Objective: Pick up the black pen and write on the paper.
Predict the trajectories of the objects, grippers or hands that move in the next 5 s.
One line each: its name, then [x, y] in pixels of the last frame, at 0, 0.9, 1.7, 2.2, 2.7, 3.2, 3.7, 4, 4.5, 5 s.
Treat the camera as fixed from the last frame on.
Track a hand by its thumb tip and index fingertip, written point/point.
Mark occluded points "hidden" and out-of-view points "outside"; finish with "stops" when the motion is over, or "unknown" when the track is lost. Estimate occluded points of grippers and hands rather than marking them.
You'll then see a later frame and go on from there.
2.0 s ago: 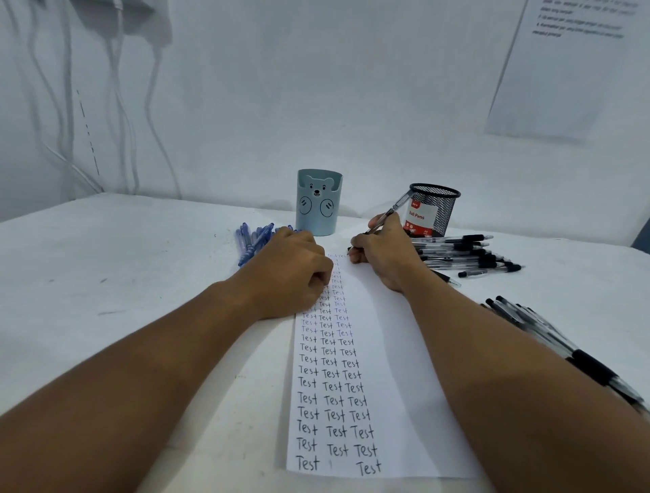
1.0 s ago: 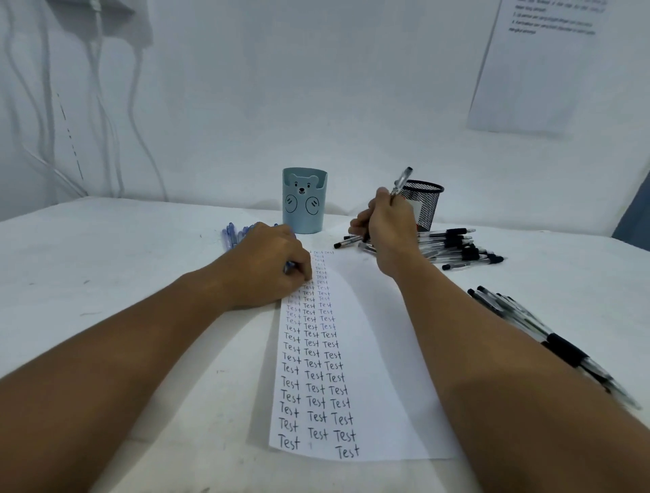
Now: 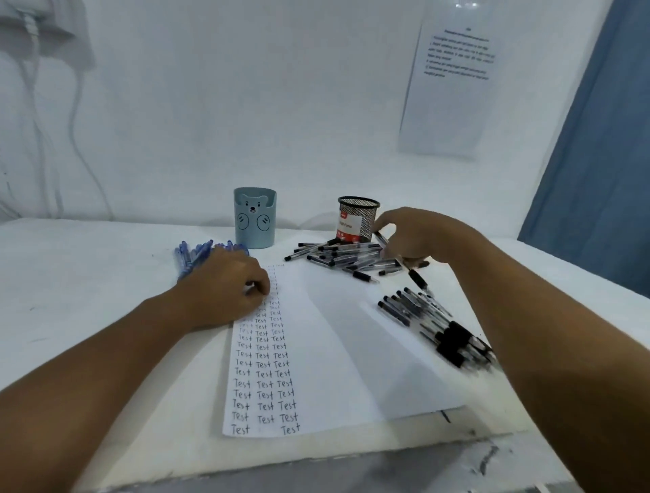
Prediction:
black pen with clear barrel: [403, 265] [447, 310] stops
black pen with clear barrel: [351, 271] [351, 271] [337, 273] [327, 274] [320, 231] [309, 227] [308, 235] [308, 235] [307, 236] [313, 235]
right hand: [388, 253]/[370, 233] [401, 283]/[410, 277] [358, 271]/[357, 264] [338, 282]/[341, 284] [304, 241]/[344, 200] [292, 241]/[295, 236] [286, 256]/[299, 243] [287, 258]/[299, 243] [286, 258]/[298, 245] [290, 257]/[303, 243]

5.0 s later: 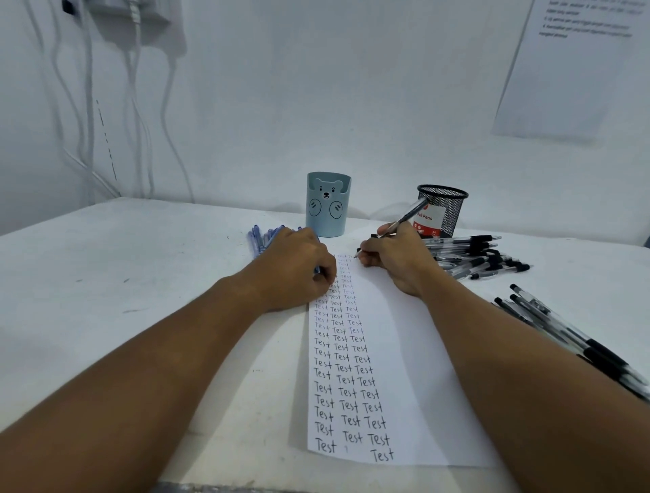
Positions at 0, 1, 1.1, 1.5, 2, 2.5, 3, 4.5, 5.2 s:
black pen with clear barrel: [393, 226] [395, 226] [395, 226] [394, 225] [394, 224] [412, 206] [402, 212] [392, 217] [522, 289]
blue pen: hidden hidden hidden hidden hidden hidden hidden [249, 230] [218, 238]
left hand: [322, 275]/[331, 283] [322, 276]/[331, 283] [321, 276]/[331, 283] [322, 275]/[331, 284] [322, 277]/[332, 283] [335, 276]/[342, 268] [355, 301]/[351, 283] [298, 253]/[289, 234] [346, 275]/[336, 286]
right hand: [364, 248]/[380, 234] [369, 248]/[383, 235] [371, 249]/[384, 234] [368, 246]/[381, 234] [370, 244]/[382, 232] [408, 194]/[394, 212] [402, 188]/[387, 198] [383, 194]/[374, 207] [485, 269]/[488, 264]

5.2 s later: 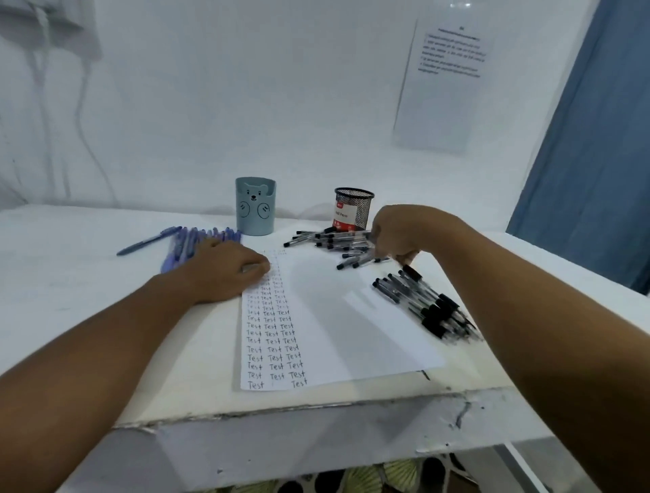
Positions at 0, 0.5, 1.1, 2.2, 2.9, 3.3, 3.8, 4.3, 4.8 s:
black pen with clear barrel: [402, 264] [411, 285] hidden hidden hidden hidden hidden hidden hidden
black pen with clear barrel: hidden hidden hidden [369, 251] [339, 208] [333, 215] [312, 220] stops
left hand: [269, 263]/[264, 276] [269, 265]/[274, 257] [264, 264]/[264, 257] [268, 270]/[267, 270] [260, 267]/[261, 268] [259, 265]/[257, 268] [259, 263]/[254, 272] stops
right hand: [377, 251]/[380, 248] [398, 274]/[388, 263] [366, 248]/[357, 241] [373, 251]/[363, 253] [338, 181]/[331, 172] [329, 198]/[337, 179] [296, 228]/[311, 214] [287, 246]/[302, 231] [285, 245]/[298, 232]

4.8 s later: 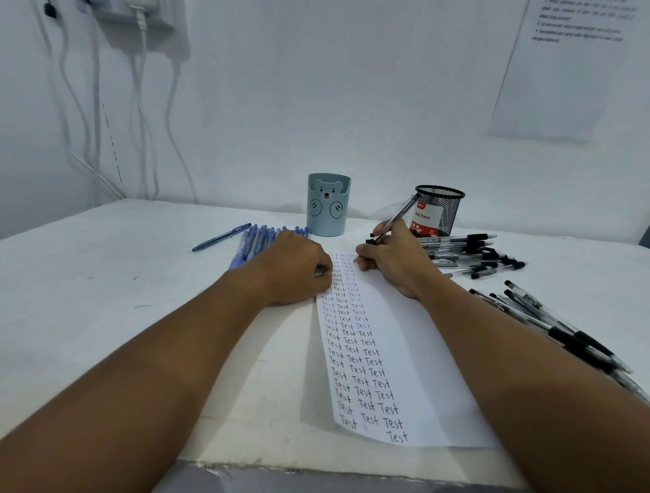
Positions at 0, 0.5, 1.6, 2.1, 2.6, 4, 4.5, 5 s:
black pen with clear barrel: [388, 226] [387, 228] [390, 226] [393, 226] [393, 226] [439, 215] [515, 296] [521, 312]
right hand: [360, 249]/[376, 236] [358, 249]/[375, 237] [368, 250]/[380, 236] [369, 249]/[383, 235] [370, 249]/[382, 235] [420, 197]/[421, 192] [488, 284]/[463, 253] [479, 285]/[482, 274]

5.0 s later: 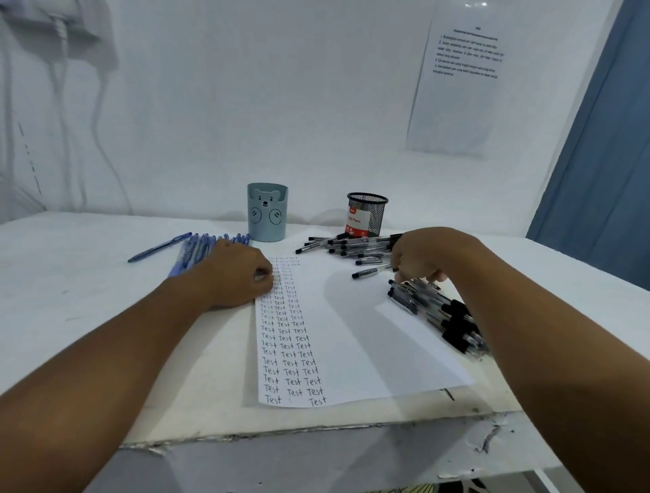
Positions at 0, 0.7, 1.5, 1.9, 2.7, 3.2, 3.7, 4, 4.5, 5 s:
black pen with clear barrel: [379, 269] [376, 262] [342, 217] [354, 231] [325, 230] stops
right hand: [396, 276]/[400, 267] [383, 258]/[370, 254] [346, 207]/[350, 182] [352, 220]/[360, 192] [308, 242]/[324, 227] [301, 255]/[314, 239] stops

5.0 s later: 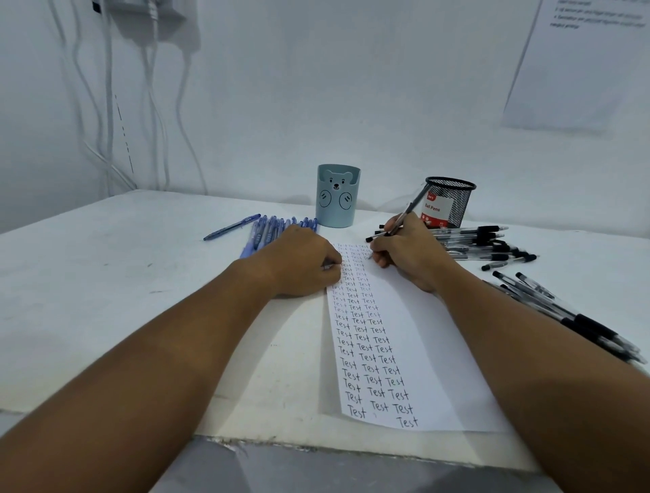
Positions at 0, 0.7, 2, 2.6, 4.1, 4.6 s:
black pen with clear barrel: [400, 220] [406, 220] [424, 199] [428, 205] [550, 296] [564, 310]
left hand: [343, 261]/[338, 265] [342, 262]/[336, 267] [342, 260]/[334, 266] [343, 261]/[338, 268] [371, 280]/[354, 263] [370, 279]/[354, 261]
right hand: [375, 246]/[389, 232] [380, 247]/[395, 229] [414, 184]/[401, 205] [419, 178]/[424, 165] [519, 270]/[505, 270] [526, 266]/[520, 270]

